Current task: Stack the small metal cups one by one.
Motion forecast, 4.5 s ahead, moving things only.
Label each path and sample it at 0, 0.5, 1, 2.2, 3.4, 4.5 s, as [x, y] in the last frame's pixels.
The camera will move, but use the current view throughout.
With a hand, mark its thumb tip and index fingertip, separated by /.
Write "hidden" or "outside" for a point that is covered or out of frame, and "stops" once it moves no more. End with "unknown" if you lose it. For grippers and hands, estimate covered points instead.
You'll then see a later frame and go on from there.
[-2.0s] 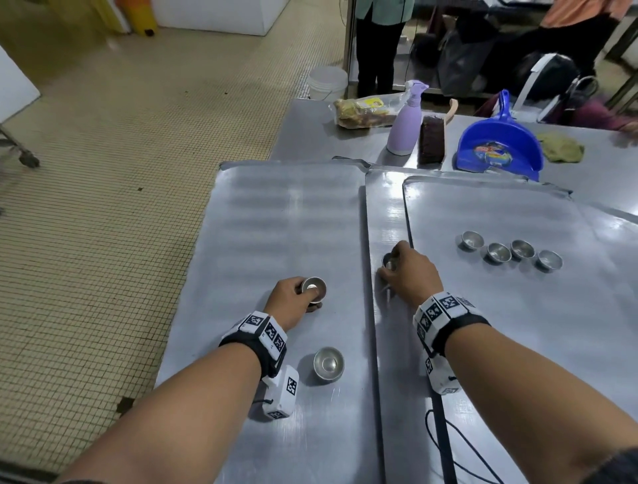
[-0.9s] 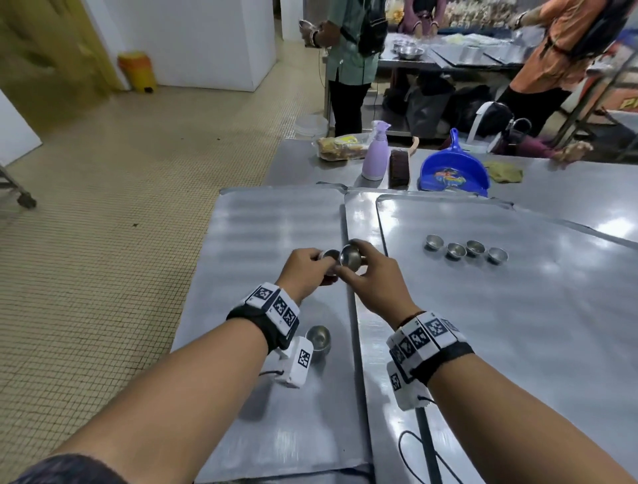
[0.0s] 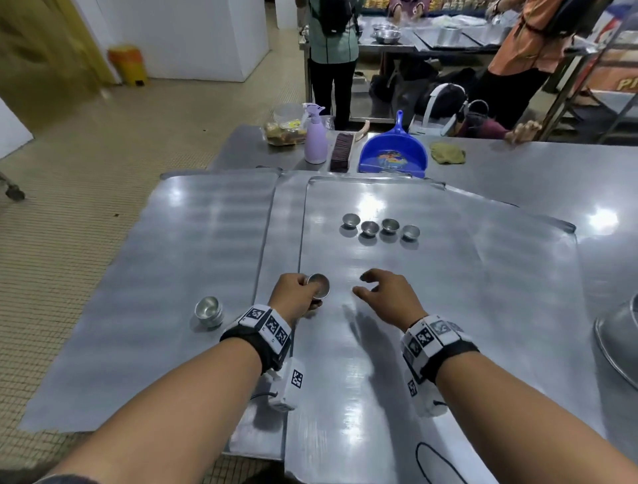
small metal cup: [318, 285] [344, 266] [342, 266] [354, 271] [343, 272] [348, 270]
small metal cup: [411, 233] [409, 233] [412, 238] [359, 269] hidden hidden
small metal cup: [390, 227] [390, 227] [390, 227] [390, 227] [391, 232] [393, 284]
left hand: [315, 290]/[319, 291] [340, 267]/[344, 268] [340, 267]/[344, 265] [341, 259]/[357, 267] [343, 273]/[346, 273] [347, 271]/[351, 269]
right hand: [354, 287]/[360, 277] [406, 233]/[413, 231] [407, 241]/[408, 245] [356, 276]/[360, 256] [391, 239]/[386, 241] [387, 292]/[391, 275]

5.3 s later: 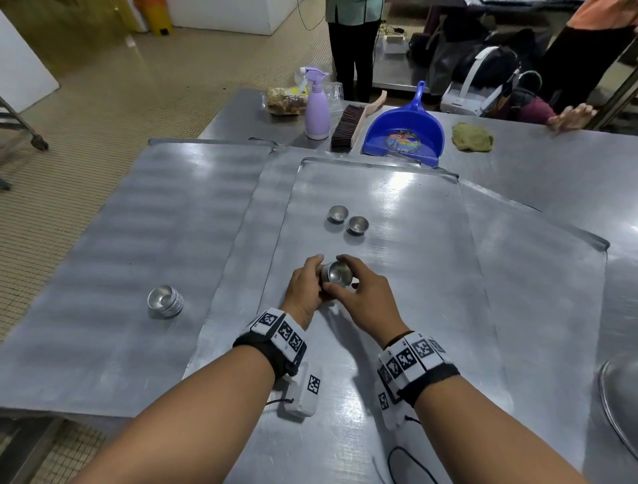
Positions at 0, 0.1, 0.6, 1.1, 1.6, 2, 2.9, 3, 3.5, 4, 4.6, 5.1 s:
small metal cup: [328, 275] [325, 276] [316, 269] [317, 271] [316, 271] [317, 272] [313, 277] [311, 275] [299, 266] [301, 270] stops
small metal cup: [358, 226] [358, 226] [358, 226] [356, 226] [361, 235] [364, 261] [323, 275] [319, 274] hidden hidden hidden hidden
small metal cup: [338, 214] [338, 214] [338, 214] [338, 214] [338, 214] [338, 214] [338, 214] [338, 214] [338, 214] [337, 215] [341, 242] [334, 274]
left hand: [322, 256]/[338, 275] [319, 257]/[333, 275] [316, 270]/[319, 275] [317, 272]/[319, 275] [317, 271]/[319, 275] [318, 271]/[320, 274] [307, 261]/[318, 274] [302, 260]/[317, 276] [300, 266]/[304, 270] [304, 269]/[304, 272] [302, 268]/[304, 270] [304, 273]/[304, 278]
right hand: [326, 284]/[338, 258] [321, 285]/[333, 257] [350, 261]/[358, 252] [359, 234]/[361, 228] [361, 241]/[362, 240] [357, 268]/[365, 251] [313, 284]/[325, 259] [306, 283]/[318, 258] [316, 263]/[322, 250] [337, 221]/[339, 211] [338, 247]/[341, 242] [319, 280]/[331, 260]

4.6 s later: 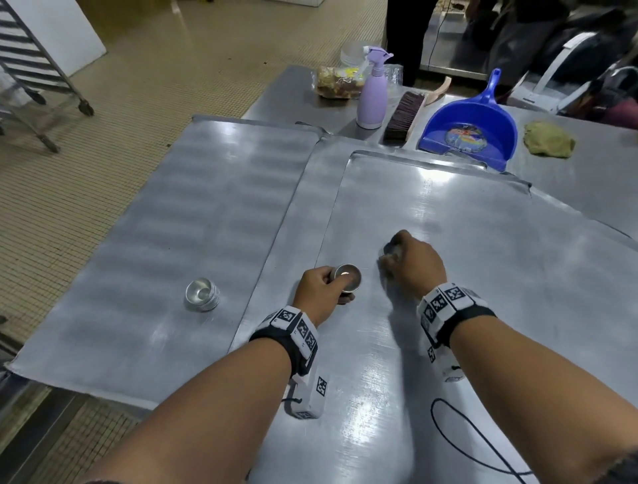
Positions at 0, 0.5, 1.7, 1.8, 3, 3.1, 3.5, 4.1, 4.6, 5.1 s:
small metal cup: [347, 277] [347, 284] [304, 329] [307, 335] outside outside outside outside outside outside
small metal cup: [393, 250] [390, 293] hidden hidden hidden hidden hidden hidden hidden hidden
stack of small metal cups: [201, 294] [201, 294] [202, 287] [210, 286] outside outside outside outside outside outside
left hand: [349, 276]/[350, 278] [351, 282]/[351, 288] [216, 301]/[202, 264] [217, 314]/[213, 271] outside outside outside outside outside outside
right hand: [388, 256]/[392, 250] [372, 296]/[385, 274] [284, 343]/[299, 318] [289, 347]/[306, 322] outside outside outside outside outside outside

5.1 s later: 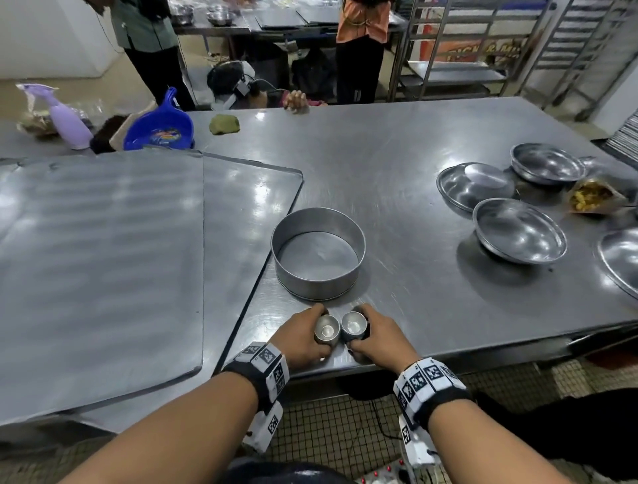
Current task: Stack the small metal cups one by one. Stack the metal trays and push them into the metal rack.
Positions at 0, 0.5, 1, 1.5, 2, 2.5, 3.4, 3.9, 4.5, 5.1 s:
round metal cake pan: [318, 252] [318, 252] [328, 257] [336, 264] [328, 264] stops
flat metal tray: [100, 259] [100, 259] [100, 259] [100, 259] [100, 259] [108, 261] [176, 249] [174, 252] [123, 255] [101, 262]
flat metal tray: [244, 225] [244, 225] [244, 225] [244, 225] [244, 225] [244, 225] [244, 225] [131, 423] [122, 442] [128, 434]
left hand: [332, 349]/[326, 324] [282, 285]/[274, 279] [305, 274]/[285, 247] [309, 281]/[285, 255] [112, 252]/[103, 247] [7, 281]/outside [95, 241]/[95, 234] [83, 257]/[89, 250] [5, 284]/[5, 275] outside
right hand: [349, 345]/[350, 318] [376, 280]/[381, 269] [358, 271]/[364, 252] [368, 265]/[385, 249] [197, 235]/[213, 230] [175, 263]/[203, 252] [223, 281]/[238, 274] [235, 291]/[243, 285] [200, 280]/[206, 270] [181, 271]/[185, 262]

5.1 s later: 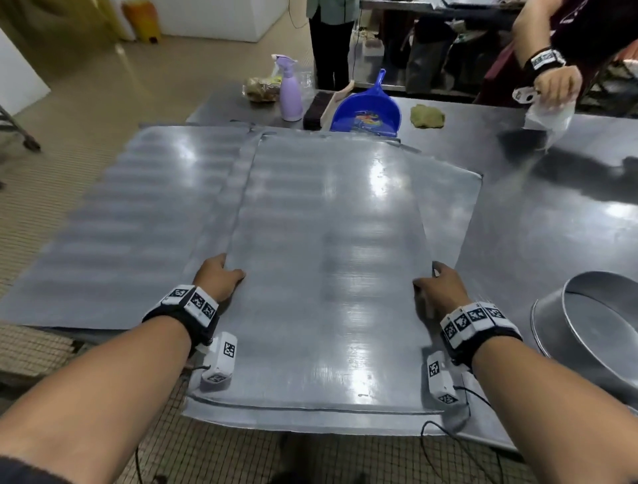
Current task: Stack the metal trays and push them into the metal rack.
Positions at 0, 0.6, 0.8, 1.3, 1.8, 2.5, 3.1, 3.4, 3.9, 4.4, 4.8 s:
flat metal tray: [332, 250] [337, 250] [339, 258] [331, 274] [324, 276] [313, 279] [318, 273] [318, 279] [317, 323] [319, 328] [319, 316]
flat metal tray: [324, 421] [337, 407] [339, 403] [330, 403] [332, 407] [330, 403] [331, 402] [337, 417] outside outside outside
left hand: [243, 273]/[240, 269] [260, 313]/[252, 305] [282, 345]/[274, 325] [314, 438]/[305, 402] [311, 433]/[304, 408] [247, 367]/[232, 345] [218, 355]/[202, 349] [218, 357]/[202, 351] [206, 406]/[196, 390] [204, 376]/[202, 373] [210, 373]/[205, 370]
right hand: [416, 285]/[418, 276] [420, 318]/[424, 306] [401, 344]/[402, 332] [347, 442]/[352, 401] [345, 443]/[349, 420] [407, 373]/[418, 356] [433, 352]/[448, 343] [440, 351]/[457, 350] [441, 411]/[460, 408] [448, 396]/[456, 396] [434, 382]/[446, 389]

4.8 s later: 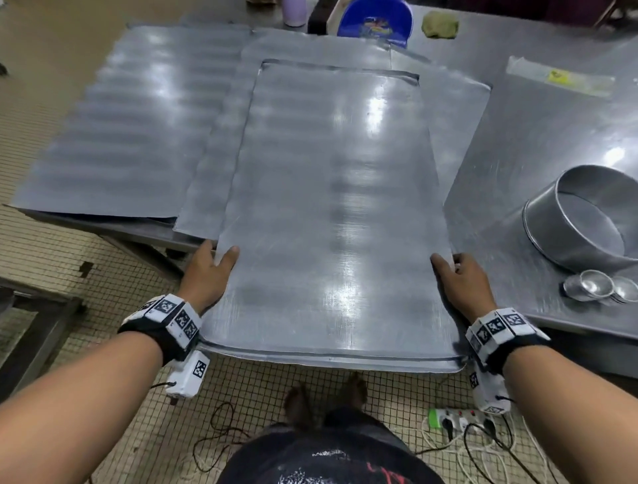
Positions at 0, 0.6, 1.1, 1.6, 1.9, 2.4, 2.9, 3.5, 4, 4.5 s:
flat metal tray: [336, 195] [353, 199] [326, 167] [58, 113] outside outside outside outside outside outside
flat metal tray: [332, 361] [357, 359] [355, 328] [216, 306] [109, 334] [101, 419] [105, 463] outside outside outside
left hand: [237, 246]/[231, 247] [245, 241]/[237, 245] [205, 233]/[201, 239] outside outside outside outside outside outside outside
right hand: [435, 256]/[445, 265] [465, 243]/[468, 266] [449, 183]/[455, 206] [242, 119]/[264, 120] [77, 125]/[129, 124] outside/[44, 199] outside/[18, 258] outside outside outside

